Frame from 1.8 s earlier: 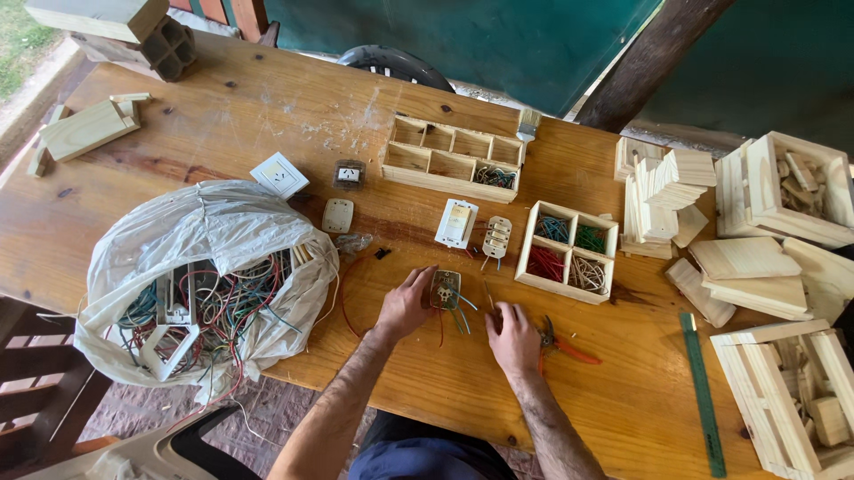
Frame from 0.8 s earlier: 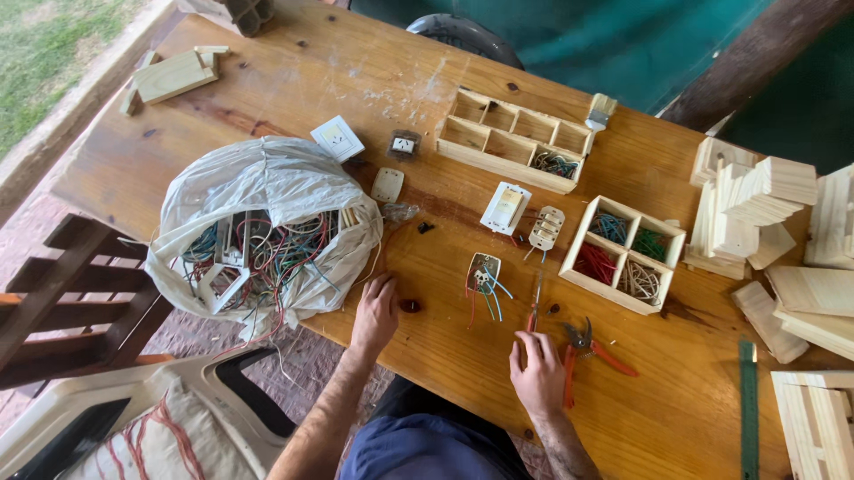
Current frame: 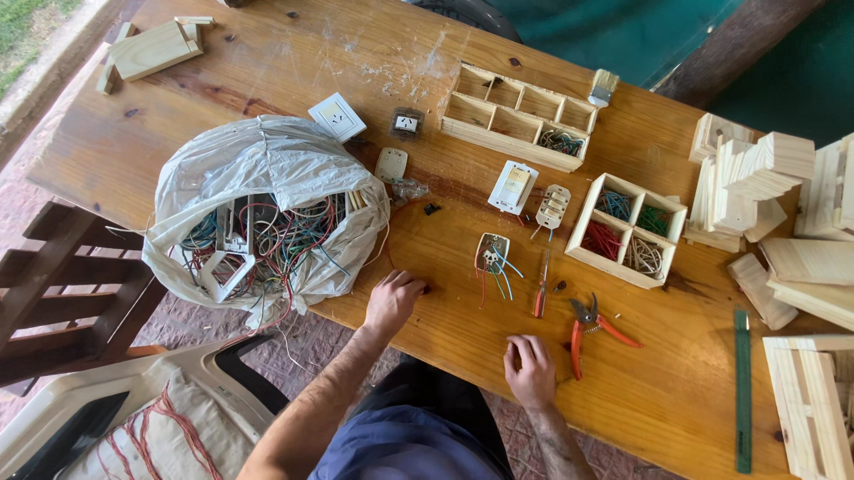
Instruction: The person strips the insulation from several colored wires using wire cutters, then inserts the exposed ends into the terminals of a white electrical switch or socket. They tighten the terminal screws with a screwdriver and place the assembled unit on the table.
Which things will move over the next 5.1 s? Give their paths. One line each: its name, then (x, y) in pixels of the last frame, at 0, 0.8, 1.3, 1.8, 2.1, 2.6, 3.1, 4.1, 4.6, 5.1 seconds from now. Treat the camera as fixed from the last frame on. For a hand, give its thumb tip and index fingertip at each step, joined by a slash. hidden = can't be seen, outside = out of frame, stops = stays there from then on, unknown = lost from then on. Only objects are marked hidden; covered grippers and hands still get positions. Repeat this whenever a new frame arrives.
white rectangular switch plate: (512, 187) (512, 187) (512, 187) (512, 187) (512, 187) (514, 184) (481, 178) (472, 171) stops
cream triple socket: (552, 207) (552, 207) (552, 207) (552, 207) (552, 207) (549, 202) (539, 192) (513, 190) stops
left hand: (422, 288)/(422, 285) (491, 334)/(491, 329) (516, 327)/(516, 324) (483, 253)/(480, 254) (476, 225)/(474, 222) (517, 217)/(522, 154) (485, 205)/(473, 150) (472, 172)/(458, 151) (472, 214)/(471, 205) (467, 236)/(467, 233)
right hand: (511, 344)/(508, 339) (500, 336)/(498, 322) (524, 330)/(525, 329) (568, 172)/(570, 170) (568, 141)/(566, 140) (540, 217)/(558, 170) (534, 211)/(549, 149) (521, 224)/(530, 203) (526, 231)/(521, 227) (529, 236)/(530, 230)

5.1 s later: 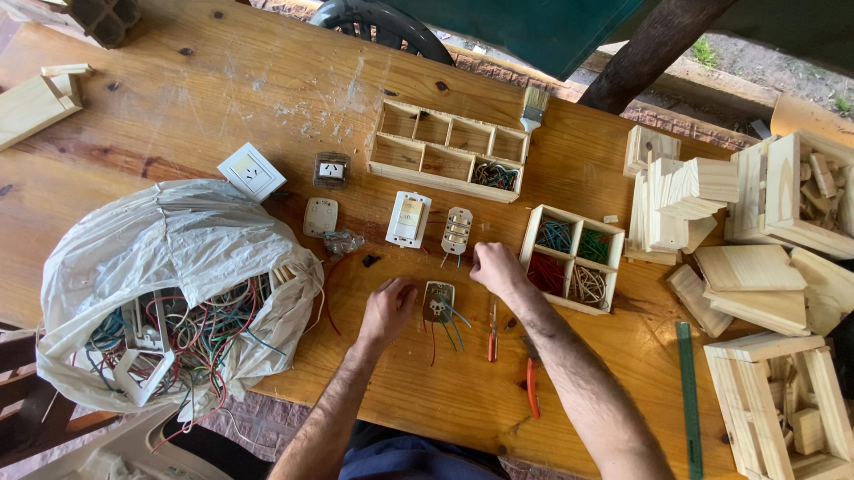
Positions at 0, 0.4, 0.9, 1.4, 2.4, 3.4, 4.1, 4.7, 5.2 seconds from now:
left hand: (414, 290)/(415, 285) (410, 283)/(413, 278) (409, 284)/(412, 280) (408, 286)/(411, 282) (410, 287)/(411, 285) (410, 287)/(411, 283) (409, 289)/(410, 284) (411, 302)/(415, 288) (408, 334)/(411, 331)
right hand: (480, 271)/(480, 265) (496, 184)/(495, 178) (519, 178)/(520, 173) (529, 243)/(533, 217) (519, 254)/(515, 243) (508, 181)/(515, 180) (499, 266)/(506, 279) (463, 363)/(468, 367) (464, 370)/(468, 376)

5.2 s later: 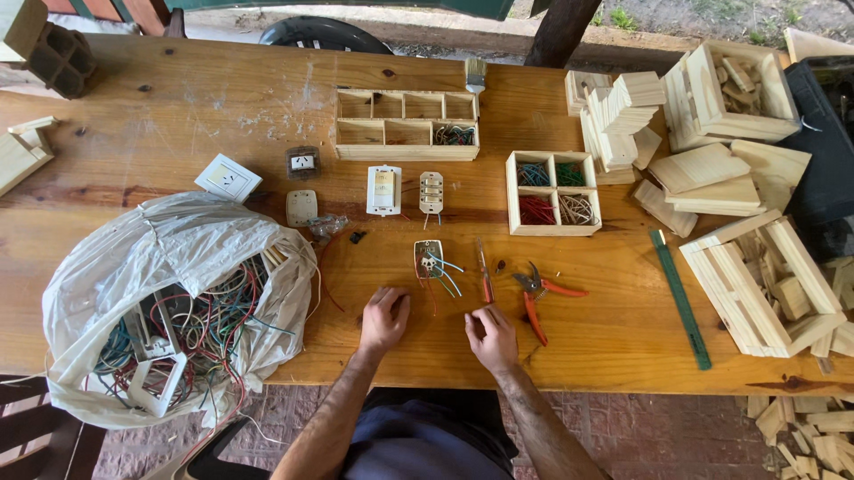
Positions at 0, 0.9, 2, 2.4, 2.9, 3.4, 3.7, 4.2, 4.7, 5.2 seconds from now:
cream socket with colored wires: (428, 259) (439, 262) (480, 201) (474, 194) stops
left hand: (407, 296)/(410, 292) (434, 285)/(432, 238) (417, 279)/(418, 268) (415, 279)/(420, 272) (422, 283)/(422, 280) (422, 294)/(417, 265) (422, 295)/(417, 267) (419, 295)/(415, 276) (412, 292)/(410, 292) (408, 289)/(408, 284)
right hand: (466, 314)/(471, 319) (463, 304)/(472, 295) (478, 222)/(475, 182) (473, 216)/(472, 178) (452, 278)/(450, 265) (445, 299)/(450, 270) (444, 302)/(450, 274) (447, 303)/(448, 284) stops

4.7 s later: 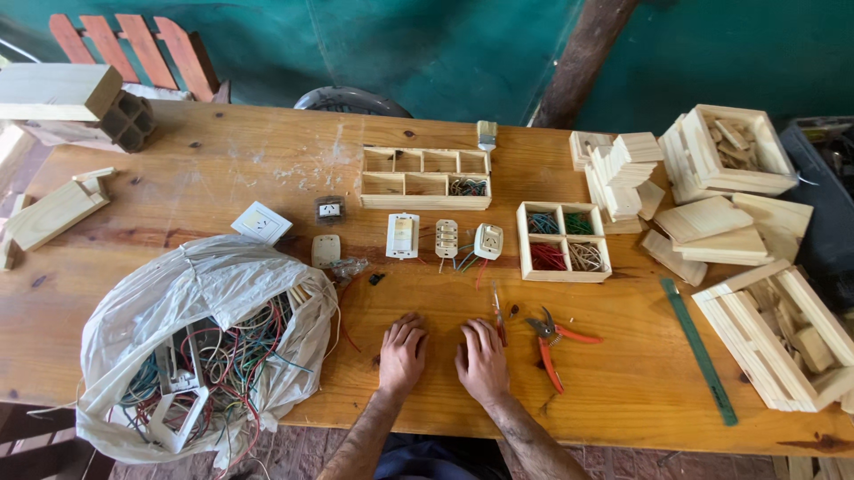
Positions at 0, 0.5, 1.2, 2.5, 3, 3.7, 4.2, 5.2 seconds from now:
white rectangular switch plate: (402, 236) (402, 236) (404, 230) (434, 312) (438, 329) stops
red-handled screwdriver: (498, 316) (498, 316) (498, 316) (498, 316) (498, 316) (498, 316) (498, 316) (483, 333)
left hand: (427, 333)/(425, 333) (423, 330)/(423, 325) (424, 237)/(385, 217) (417, 310)/(443, 296) (427, 329)/(436, 317) (393, 336)/(390, 311) (446, 365)/(396, 302) (441, 354)/(407, 291)
right hand: (460, 345)/(461, 326) (458, 344)/(460, 324) (458, 344)/(461, 326) (458, 344)/(460, 326) (458, 343)/(465, 323) (477, 344)/(472, 338) (508, 330)/(512, 323) (489, 336)/(485, 339)

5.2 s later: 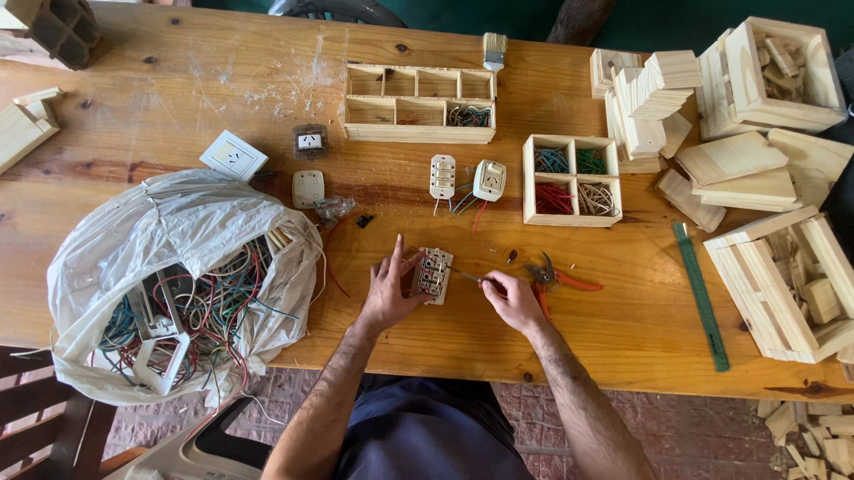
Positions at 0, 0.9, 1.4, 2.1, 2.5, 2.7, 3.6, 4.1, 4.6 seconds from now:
left hand: (433, 300)/(398, 234) (430, 300)/(412, 238) (429, 299)/(414, 238) (429, 299)/(415, 239) (431, 299)/(412, 238) (431, 300)/(413, 239) (432, 302)/(417, 245) (431, 301)/(424, 255) (431, 302)/(427, 257)
right hand: (485, 283)/(480, 285) (477, 283)/(481, 273) (472, 281)/(478, 270) (473, 276)/(479, 274) (477, 286)/(486, 277) (473, 291)/(477, 289) (463, 296)/(475, 288) stops

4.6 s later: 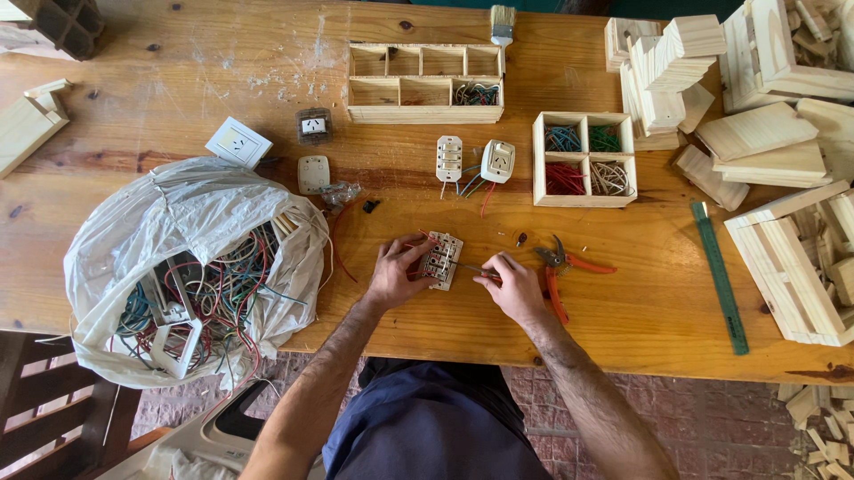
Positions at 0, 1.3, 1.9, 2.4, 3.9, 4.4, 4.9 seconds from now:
red-handled screwdriver: (480, 271) (464, 257) (462, 255) (462, 254) (461, 255) (469, 254) (486, 249)
left hand: (438, 284)/(433, 239) (437, 282)/(432, 242) (437, 284)/(433, 245) (436, 284)/(433, 246) (428, 241)/(426, 241) (426, 234)/(424, 234) (444, 243)/(447, 250)
right hand: (473, 279)/(483, 268) (455, 252)/(449, 243) (463, 249)/(453, 252) (465, 248)/(459, 252) (446, 252)/(443, 244) (449, 259)/(454, 227) (480, 246)/(484, 245)

